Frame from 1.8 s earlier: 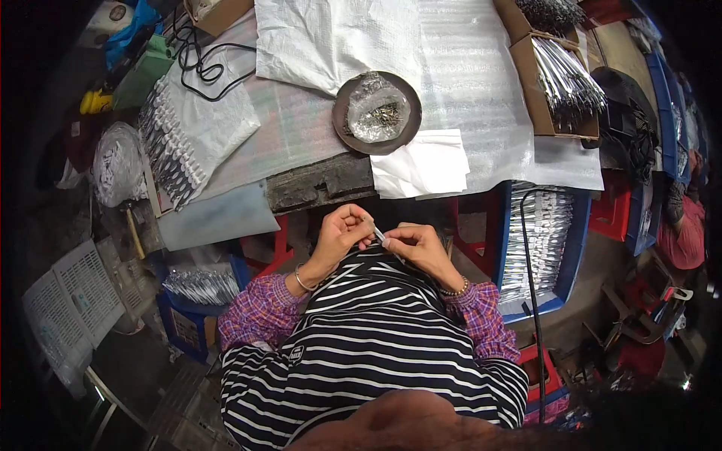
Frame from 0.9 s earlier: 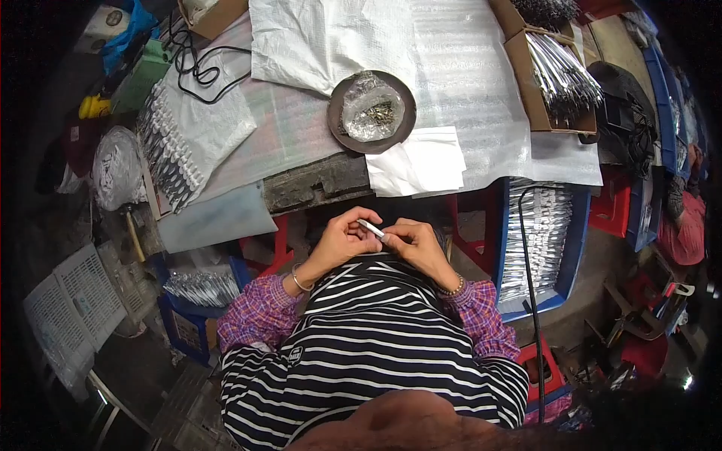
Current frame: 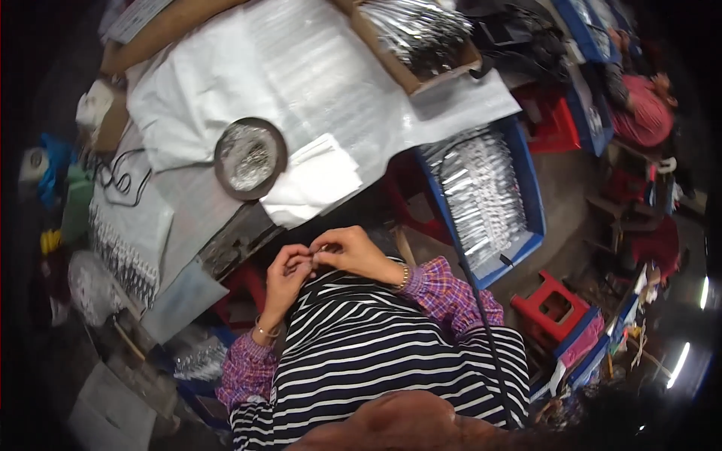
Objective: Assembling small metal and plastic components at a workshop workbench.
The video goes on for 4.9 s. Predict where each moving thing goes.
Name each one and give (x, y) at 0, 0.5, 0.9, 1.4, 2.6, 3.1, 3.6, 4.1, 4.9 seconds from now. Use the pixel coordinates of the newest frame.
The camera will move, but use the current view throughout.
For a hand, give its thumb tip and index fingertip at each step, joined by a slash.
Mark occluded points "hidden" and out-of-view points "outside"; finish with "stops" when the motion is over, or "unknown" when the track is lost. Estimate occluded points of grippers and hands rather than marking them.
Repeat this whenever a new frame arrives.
slim silver metal piece: (315, 253) (317, 242) (322, 241) (332, 243) (307, 249) (308, 252) (306, 251) stops
thin silver metal strip: hidden hidden hidden hidden hidden (231, 342) (206, 341) (248, 278) (295, 265)
left hand: (308, 263)/(308, 252) (304, 255)/(311, 239) (311, 259)/(315, 240) (317, 263)/(323, 244) (227, 342)/(219, 343) (235, 344)/(231, 345) (209, 340)/(205, 337) (246, 286)/(245, 278) (286, 257)/(287, 248)
right hand: (318, 256)/(314, 247) (325, 243)/(323, 238) (326, 244)/(327, 239) (332, 244)/(334, 256) (311, 250)/(308, 257) (313, 253)/(309, 258) (308, 253)/(304, 257) (308, 252)/(300, 253) (309, 252)/(299, 248)

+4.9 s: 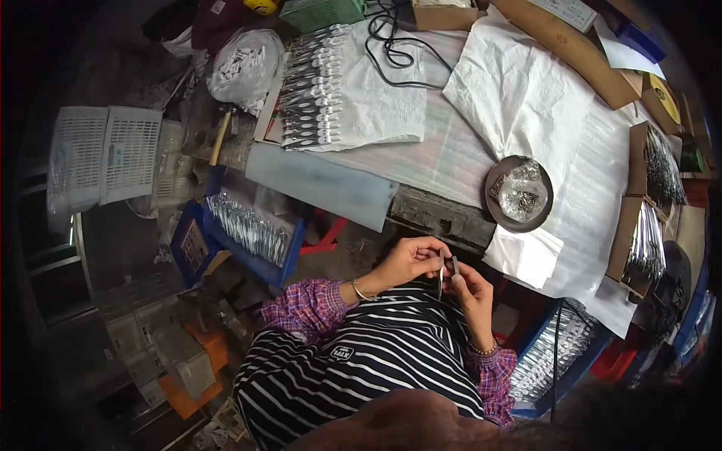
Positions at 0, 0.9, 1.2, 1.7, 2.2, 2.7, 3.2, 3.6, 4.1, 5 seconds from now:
slim silver metal piece: (456, 267) (451, 268) (452, 269) (449, 276) (448, 277) (447, 279) (450, 284) (447, 282) stops
left hand: (442, 260)/(449, 255) (443, 264)/(449, 258) (445, 265)/(449, 260) (443, 267)/(449, 260) (443, 269)/(451, 261) (442, 272)/(450, 263) (438, 255)/(457, 238) (386, 231)/(394, 213) (434, 262)/(449, 247) (444, 227)/(447, 226)
right hand: (457, 275)/(450, 263) (453, 277)/(450, 264) (452, 279)/(450, 265) (448, 281)/(442, 269) (448, 283)/(439, 272) (449, 285)/(439, 274) (451, 289)/(443, 276) (448, 288)/(440, 276) stops

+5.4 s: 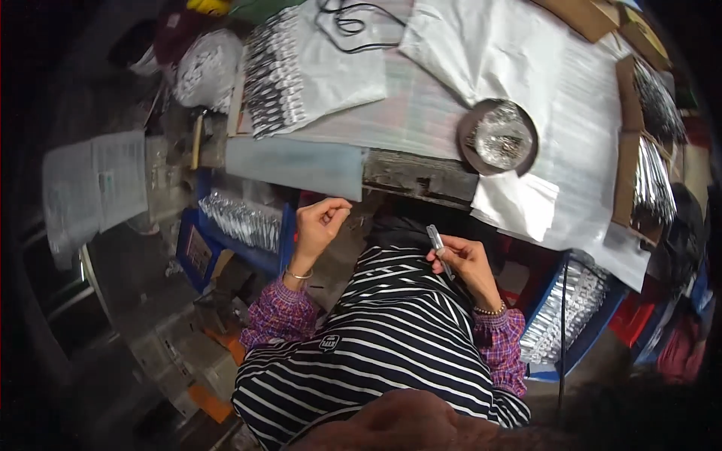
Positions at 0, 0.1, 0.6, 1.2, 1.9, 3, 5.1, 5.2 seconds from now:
slim silver metal piece: (438, 242) (440, 243) (435, 244) (434, 242) (433, 241) (433, 231) (423, 227) (422, 223)
thin silver metal strip: (435, 244) (438, 245) (433, 245) (432, 243) (431, 241) (432, 232) (422, 227) (421, 223)
left hand: (346, 208)/(347, 204) (341, 210)/(342, 207) (327, 207)/(326, 208) (316, 207)/(315, 185) (332, 203)/(337, 207) (428, 232)/(435, 220) (223, 33)/(219, 25) (235, 31)/(232, 21)

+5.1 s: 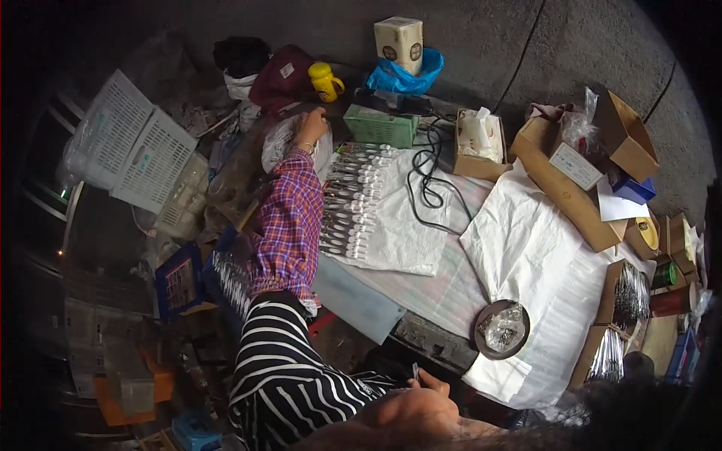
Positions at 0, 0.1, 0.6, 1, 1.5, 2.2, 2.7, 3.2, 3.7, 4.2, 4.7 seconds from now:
slim silver metal piece: (415, 372) (416, 369) (415, 369) (418, 368) (415, 369) (417, 370) (421, 367) (421, 367) (423, 369) (434, 367) (442, 372)
thin silver metal strip: (414, 372) (415, 369) (414, 369) (417, 368) (414, 369) (416, 370) (420, 367) (420, 367) (422, 369) (433, 366) (440, 372)
white plastic forked clip: hidden hidden hidden hidden hidden hidden hidden hidden (282, 142) (416, 300) (438, 357)
left hand: (324, 121)/(324, 110) (333, 126)/(335, 114) (342, 143)/(343, 139) (334, 136)/(339, 130) (329, 131)/(327, 112) (331, 132)/(331, 121) (339, 142)/(343, 131) (295, 140)/(296, 131) (282, 149)/(283, 137) (407, 293)/(416, 280) (433, 347)/(444, 339)
right hand: (413, 380)/(421, 370) (412, 378)/(421, 368) (413, 377)/(422, 366) (412, 379)/(420, 369) (412, 378)/(420, 368) (413, 378)/(422, 367) (416, 377)/(425, 367) (416, 377)/(424, 367) (420, 378)/(427, 368) (430, 378)/(439, 365) (440, 385)/(449, 370)

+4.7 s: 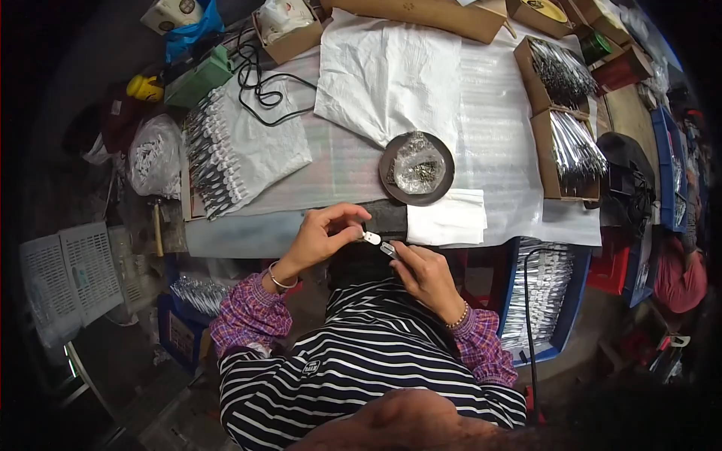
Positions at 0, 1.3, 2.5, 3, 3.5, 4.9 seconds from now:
slim silver metal piece: (389, 250) (383, 269) (401, 263) (401, 264) (408, 254) (420, 247)
thin silver metal strip: (387, 251) hidden (399, 264) (400, 264) (407, 254) (418, 247)
white plastic forked clip: (371, 238) (373, 267) (386, 251) (387, 252) (397, 243) (415, 238)
left hand: (359, 232)/(366, 217) (372, 274)/(376, 264) (399, 195)/(410, 186) (418, 174)/(424, 169) (415, 168)/(422, 164) (401, 236)/(407, 231)
right hand: (396, 264)/(395, 244) (394, 282)/(383, 261) (396, 268)/(398, 257) (396, 268)/(396, 257) (406, 258)/(404, 248) (419, 254)/(417, 241)

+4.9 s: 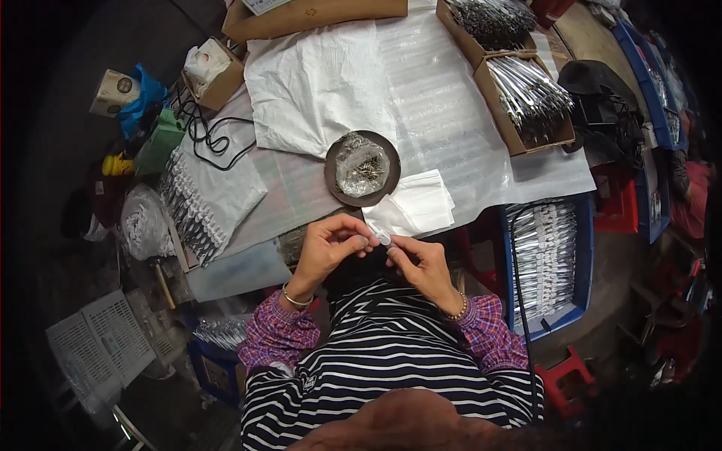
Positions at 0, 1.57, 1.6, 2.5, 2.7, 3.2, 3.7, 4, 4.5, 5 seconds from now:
slim silver metal piece: (391, 245) (386, 256) (388, 256) (398, 253) (399, 254) (401, 252) (408, 249) (398, 247) (396, 251) (393, 252)
thin silver metal strip: (390, 246) (385, 257) (387, 257) (397, 253) (398, 254) (400, 252) (407, 250) (397, 248) (395, 251) (392, 253)
white plastic forked clip: (382, 238) (376, 246) (376, 247) (389, 244) (389, 244) (392, 242) (400, 240) (390, 237) stops
left hand: (365, 241)/(370, 234) (355, 188)/(360, 175) (358, 183)/(364, 170) (367, 172)/(371, 167) (369, 172)/(372, 169) (370, 170)/(367, 168) (363, 198)/(368, 189) (362, 231)/(367, 225) (380, 246)/(380, 239) (380, 248)/(379, 244)
right hand: (391, 252)/(388, 240) (387, 263)/(382, 253) (388, 263)/(383, 253) (399, 257)/(393, 248) (399, 259)/(393, 248) (401, 256)/(395, 246) (406, 255)/(400, 245) (396, 252)/(391, 244) (396, 255)/(389, 242) (395, 259)/(392, 244)

